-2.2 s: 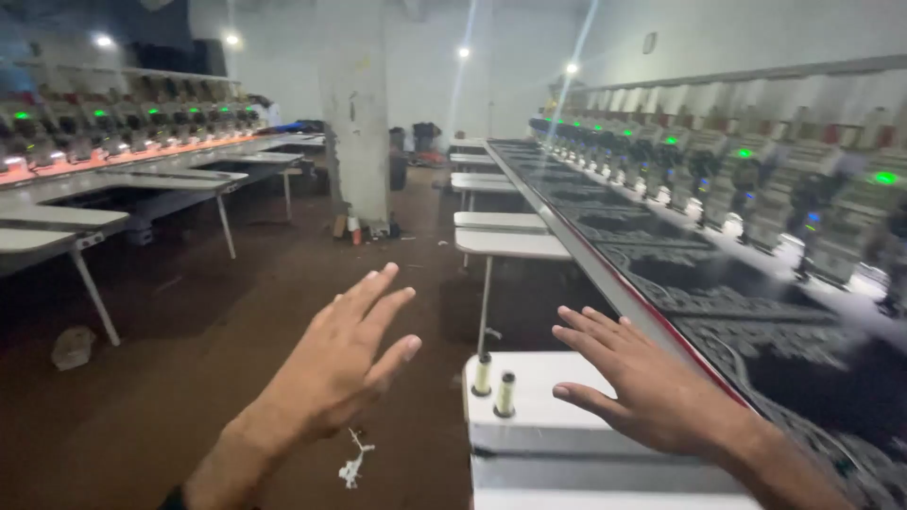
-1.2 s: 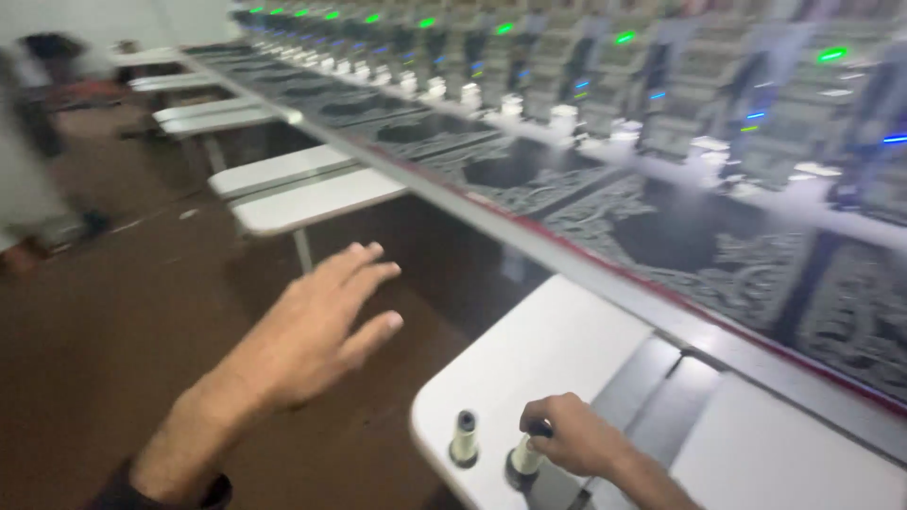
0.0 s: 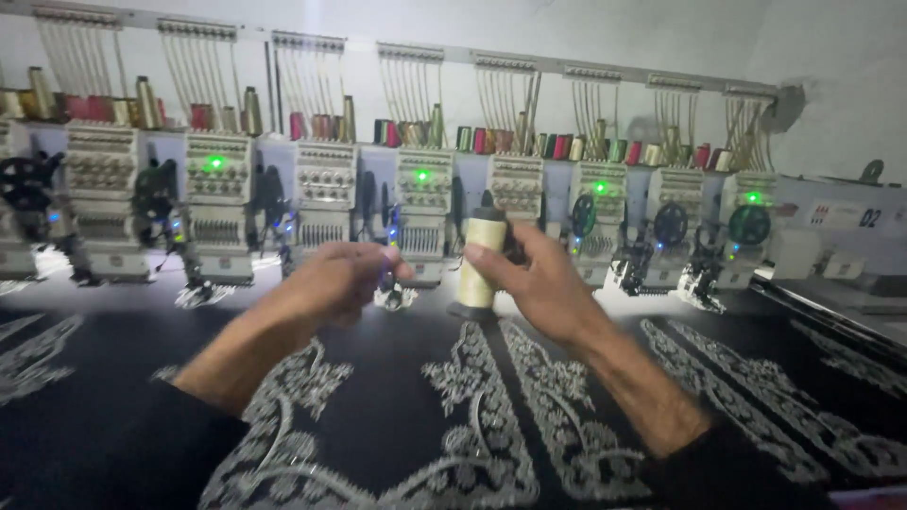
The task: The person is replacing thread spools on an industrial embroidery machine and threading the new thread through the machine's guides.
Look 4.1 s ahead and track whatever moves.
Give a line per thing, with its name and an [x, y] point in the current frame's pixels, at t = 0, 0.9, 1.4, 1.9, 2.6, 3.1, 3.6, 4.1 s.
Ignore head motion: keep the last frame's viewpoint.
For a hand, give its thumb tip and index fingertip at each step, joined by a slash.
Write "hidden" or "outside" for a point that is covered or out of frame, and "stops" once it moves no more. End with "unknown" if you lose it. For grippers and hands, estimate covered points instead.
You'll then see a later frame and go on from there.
cream thread spool: [480, 262] [495, 203] [473, 157] [410, 152] [364, 207] [366, 220] [359, 253] [367, 252]
left hand: [391, 248]/[404, 281] [473, 180]/[464, 213] [476, 172]/[471, 170] [414, 149]/[407, 152] [372, 210]/[372, 201] [373, 224]/[372, 214] [360, 248]/[365, 243] [365, 249]/[371, 246]
right hand: [469, 249]/[476, 240] [490, 182]/[478, 199] [483, 194]/[486, 198] [427, 212]/[426, 219] [405, 174]/[415, 178] [415, 177]/[420, 184] [401, 199]/[398, 196] [399, 200]/[408, 194]

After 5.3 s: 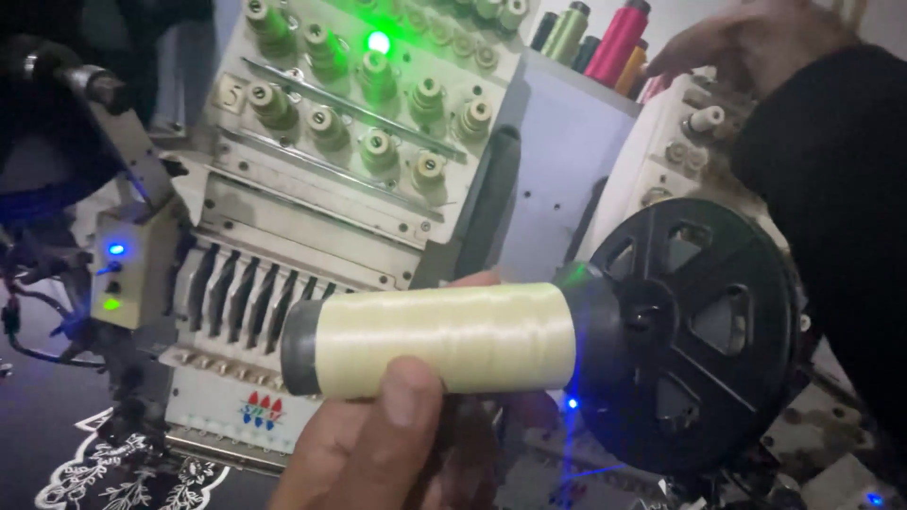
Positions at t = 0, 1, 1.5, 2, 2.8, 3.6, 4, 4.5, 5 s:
cream thread spool: [448, 340] [486, 363] [444, 370] outside [689, 63] outside hidden hidden hidden
left hand: [436, 381]/[474, 261] [495, 298]/[573, 366] [458, 465]/[437, 260] [817, 78]/outside [650, 85]/[729, 40] outside unknown
right hand: [598, 34]/[652, 31] [642, 85]/[666, 84] [681, 84]/[690, 50] [732, 49]/[730, 60] [772, 2]/[754, 9] unknown

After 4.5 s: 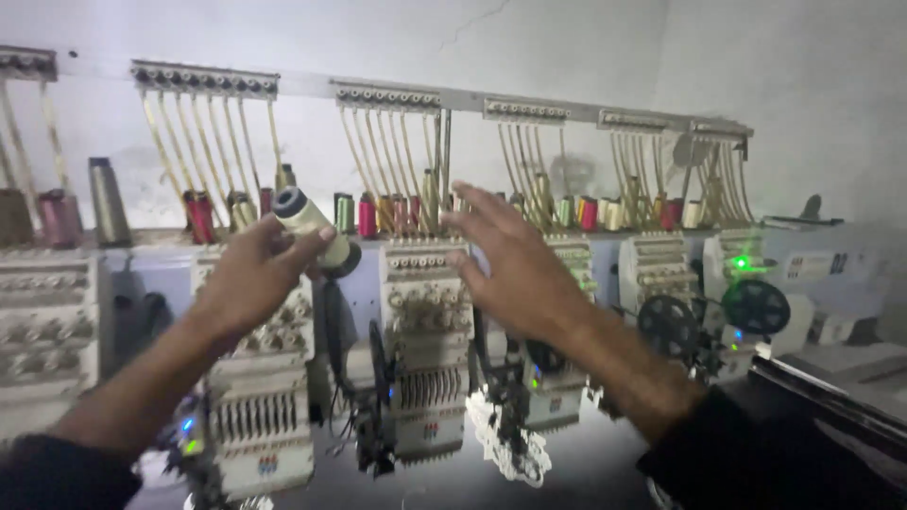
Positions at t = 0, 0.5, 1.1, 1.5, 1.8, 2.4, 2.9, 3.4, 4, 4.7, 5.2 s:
cream thread spool: [313, 231] [41, 403] hidden hidden outside outside outside outside outside outside outside
left hand: [328, 229]/[332, 253] [93, 450]/[199, 395] unknown
right hand: [450, 257]/[440, 216] outside/[202, 205] unknown

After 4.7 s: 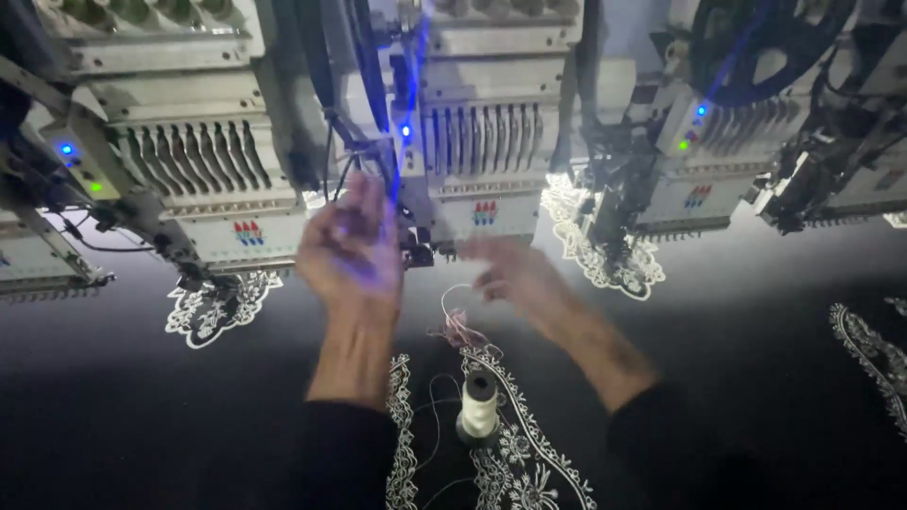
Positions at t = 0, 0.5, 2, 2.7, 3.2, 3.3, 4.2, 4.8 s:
cream thread spool: [479, 408] [479, 408] outside hidden hidden hidden hidden hidden
left hand: [346, 212]/[350, 241] [473, 268]/[488, 269] [403, 320]/[426, 330] unknown
right hand: [472, 259]/[463, 249] [498, 240]/[490, 239] outside/[228, 306] unknown

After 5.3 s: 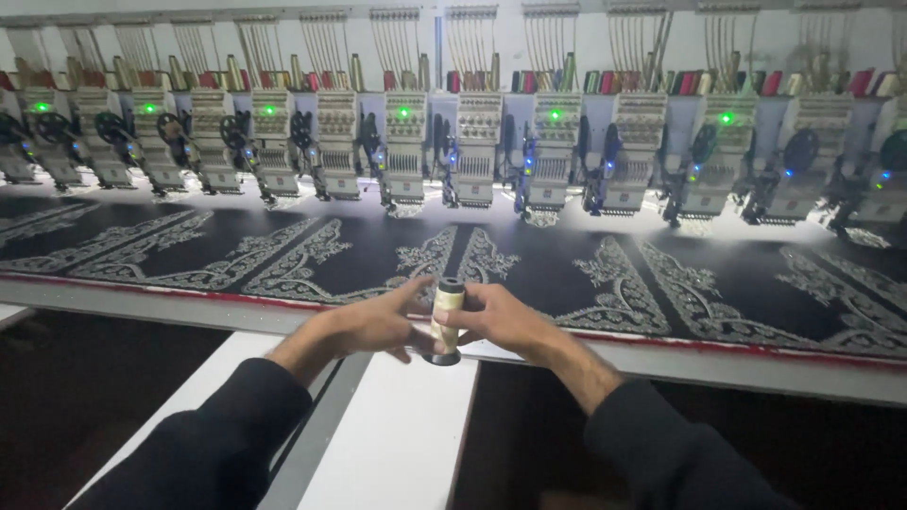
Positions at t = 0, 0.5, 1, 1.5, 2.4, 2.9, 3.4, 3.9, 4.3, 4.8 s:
cream thread spool: [446, 322] [446, 440] [420, 447] [412, 427] hidden hidden hidden hidden hidden hidden
left hand: [440, 349]/[437, 285] [414, 345]/[400, 320] [398, 355]/[387, 325] [422, 312]/[412, 276] [503, 254]/[487, 233] [471, 234]/[460, 224] [462, 205]/[456, 198] [466, 202]/[456, 191] [464, 199]/[454, 197] [463, 190]/[468, 190]
right hand: [423, 321]/[428, 309] [446, 444]/[442, 426] [420, 444]/[427, 419] [484, 316]/[497, 291] [543, 269]/[538, 260] [505, 241]/[501, 236] [474, 219]/[474, 216] [495, 207]/[493, 205] [479, 188]/[479, 186] [473, 204]/[470, 207]

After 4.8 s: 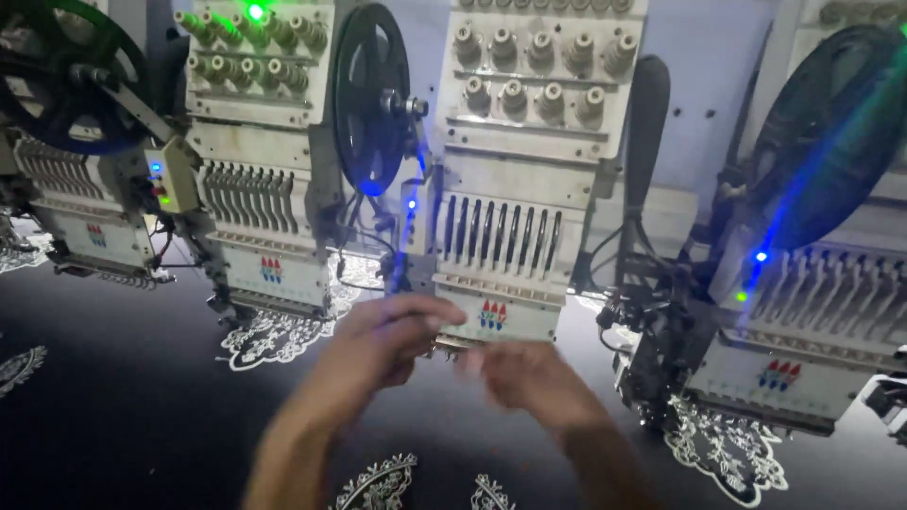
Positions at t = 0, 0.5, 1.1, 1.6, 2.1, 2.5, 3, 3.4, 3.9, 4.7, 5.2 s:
left hand: [437, 333]/[458, 329] [441, 312]/[461, 330] [454, 319]/[482, 353] [457, 357]/[475, 395] [429, 318]/[420, 373] [414, 290]/[433, 341] [464, 351]/[465, 384] [457, 340]/[466, 324] [424, 143]/[407, 196] unknown
right hand: [471, 363]/[463, 366] [418, 454]/[399, 460] [444, 447]/[422, 437] [505, 326]/[498, 312] [511, 309]/[504, 309] [532, 222]/[527, 226] [490, 331]/[487, 330] [500, 331]/[501, 334] [532, 224]/[555, 203] unknown

